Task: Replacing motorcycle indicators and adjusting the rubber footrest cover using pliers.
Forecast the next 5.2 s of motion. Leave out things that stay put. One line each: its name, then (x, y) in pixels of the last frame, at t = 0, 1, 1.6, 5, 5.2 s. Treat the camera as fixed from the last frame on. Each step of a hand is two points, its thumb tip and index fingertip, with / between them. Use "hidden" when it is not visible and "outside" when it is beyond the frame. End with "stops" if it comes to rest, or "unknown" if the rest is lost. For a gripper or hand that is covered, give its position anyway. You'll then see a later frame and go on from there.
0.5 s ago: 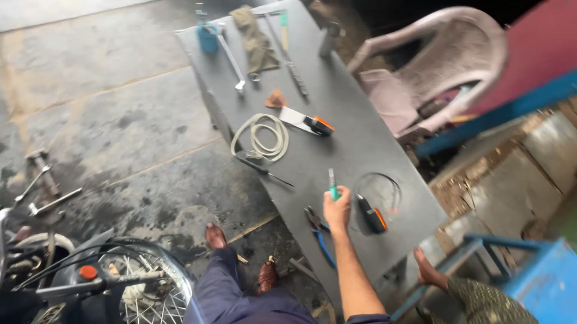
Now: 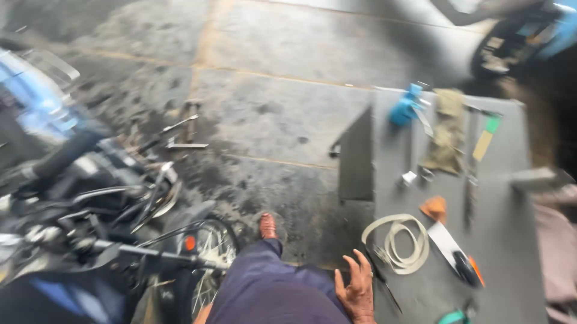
left hand: (213, 317)/(220, 307) (249, 184)/(248, 182) (252, 204)/(254, 209) (341, 129)/(334, 125) (343, 104)/(341, 105)
right hand: (341, 267)/(350, 253) (320, 94)/(318, 82) (278, 47)/(272, 37) unknown

